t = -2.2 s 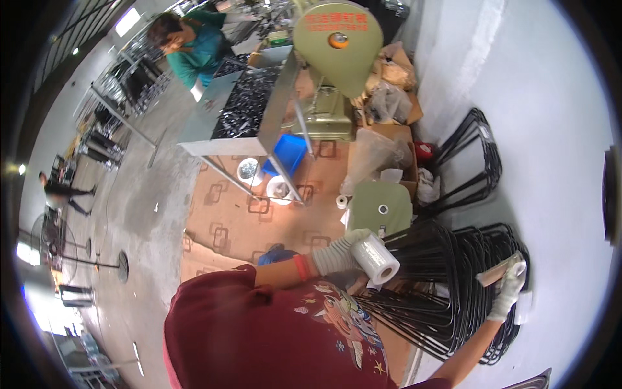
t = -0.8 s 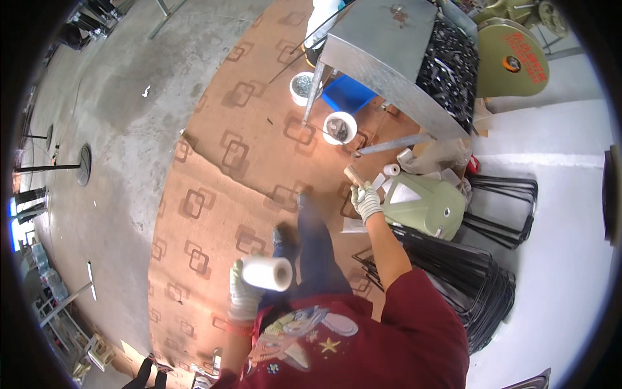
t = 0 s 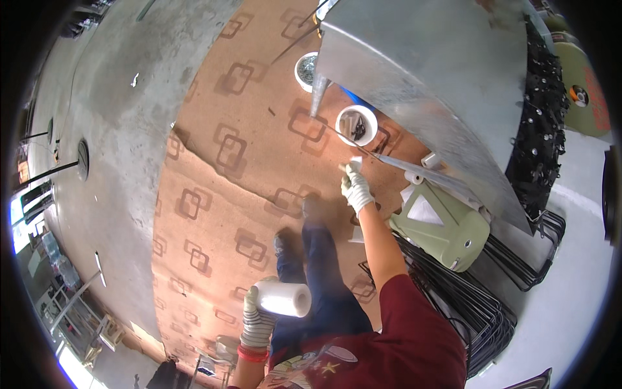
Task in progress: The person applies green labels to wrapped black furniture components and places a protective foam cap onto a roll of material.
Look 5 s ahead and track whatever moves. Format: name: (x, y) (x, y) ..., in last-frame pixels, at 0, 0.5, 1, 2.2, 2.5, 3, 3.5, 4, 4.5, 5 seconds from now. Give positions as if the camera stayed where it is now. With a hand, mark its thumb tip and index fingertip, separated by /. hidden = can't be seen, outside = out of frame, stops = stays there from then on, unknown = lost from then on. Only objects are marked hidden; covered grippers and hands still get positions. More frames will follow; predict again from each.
roll of clear stretch film: (283, 299) (291, 304) (291, 308) (296, 300) (286, 304) (220, 331) (160, 344) (99, 306) (58, 232) hidden
white paper strip: (356, 163) (372, 180) hidden (376, 131) hidden hidden hidden hidden hidden hidden
left hand: (250, 283)/(273, 276) (257, 293)/(279, 286) (254, 300)/(277, 290) (262, 290)/(285, 283) (253, 295)/(274, 287) (198, 332)/(208, 320) (157, 353)/(150, 345) (96, 311)/(102, 298) (57, 250)/(58, 234) unknown
right hand: (356, 164)/(350, 167) (379, 181)/(371, 180) (389, 182)/(383, 194) (391, 126)/(386, 127) (366, 162)/(361, 164) (224, 331)/(222, 310) (148, 333)/(156, 325) (101, 314)/(95, 300) (54, 217)/(61, 211) (38, 109)/(43, 103)

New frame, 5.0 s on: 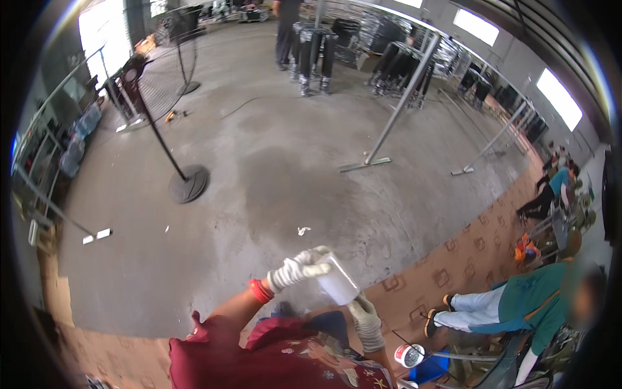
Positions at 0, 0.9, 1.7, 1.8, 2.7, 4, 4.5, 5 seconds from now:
roll of clear stretch film: (337, 279) (424, 175) (451, 148) (452, 143) (466, 126) (489, 122) (489, 130) (490, 128)
left hand: (327, 272)/(336, 258) (423, 173)/(415, 168) (447, 144)/(447, 144) (446, 139)/(444, 139) (462, 121)/(461, 123) (485, 121)/(485, 122) (484, 126)/(484, 127) (489, 124)/(487, 128)
right hand: (350, 304)/(347, 293) (440, 185)/(434, 191) (459, 156)/(456, 156) (462, 149)/(459, 149) (474, 130)/(468, 131) (493, 126)/(492, 126) (495, 130)/(493, 132) (493, 130)/(491, 132)

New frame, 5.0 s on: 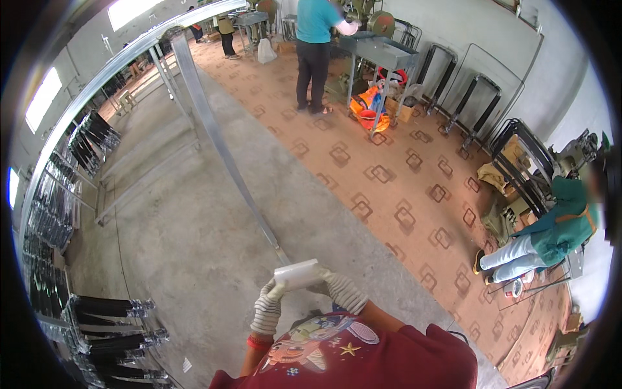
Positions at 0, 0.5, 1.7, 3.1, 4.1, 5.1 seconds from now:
roll of clear stretch film: (297, 275) (328, 200) (361, 122) (263, 73) (209, 74) (195, 65)
left hand: (283, 283)/(284, 276) (319, 219)/(316, 208) (346, 121)/(347, 119) (256, 75)/(258, 81) (202, 77)/(205, 84) (188, 68)/(192, 71)
right hand: (315, 272)/(308, 267) (347, 201)/(337, 200) (377, 120)/(377, 122) (273, 66)/(269, 70) (216, 67)/(215, 69) (198, 61)/(200, 60)

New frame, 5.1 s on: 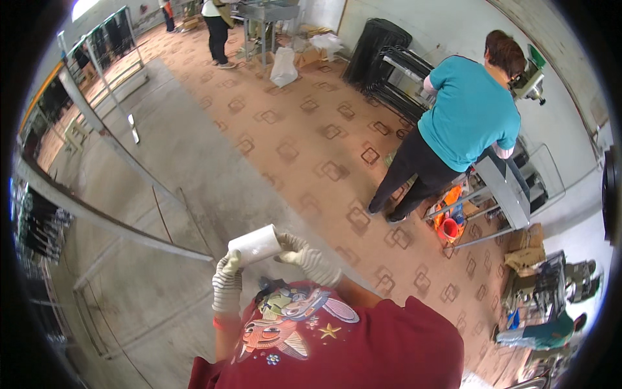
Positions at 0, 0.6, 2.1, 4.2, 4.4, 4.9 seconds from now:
roll of clear stretch film: (255, 246) (224, 198) (213, 98) (222, 67) (213, 66) (205, 84)
left hand: (233, 255)/(240, 248) (203, 203)/(213, 206) (201, 96)/(207, 107) (214, 66)/(218, 74) (205, 71)/(206, 73) (203, 97)/(198, 97)
right hand: (280, 256)/(272, 237) (238, 206)/(238, 188) (216, 95)/(218, 98) (224, 50)/(218, 64) (213, 54)/(208, 68) (191, 75)/(185, 90)

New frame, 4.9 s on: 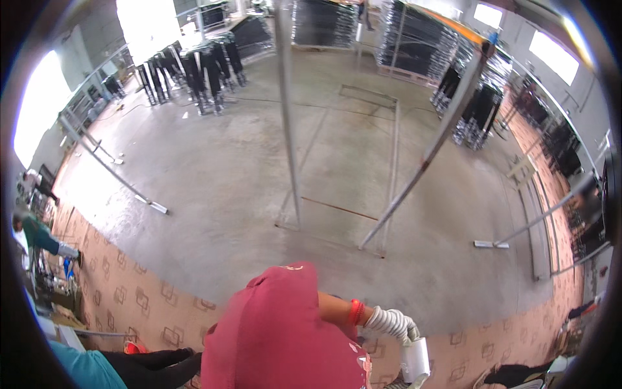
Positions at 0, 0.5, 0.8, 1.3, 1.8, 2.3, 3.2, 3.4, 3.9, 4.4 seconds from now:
roll of clear stretch film: (415, 359) (361, 363) (340, 313) (309, 252) (205, 311) (112, 248) (70, 234) (62, 240) (54, 262) (45, 284)
left hand: (403, 347)/(415, 341) (344, 357)/(364, 350) (320, 298)/(341, 297) (307, 230)/(318, 235) (203, 288)/(224, 307) (119, 261)/(121, 269) (67, 236)/(67, 236) (60, 240)/(60, 242) (51, 268)/(54, 270) (45, 291)/(47, 293)
right hand: (434, 350)/(429, 331) (371, 339)/(372, 323) (341, 301)/(346, 292) (309, 266)/(319, 264) (192, 315)/(201, 325) (103, 226)/(111, 241) (71, 224)/(76, 229) (62, 232)/(65, 238) (54, 251)/(56, 257) (41, 272)/(44, 276)

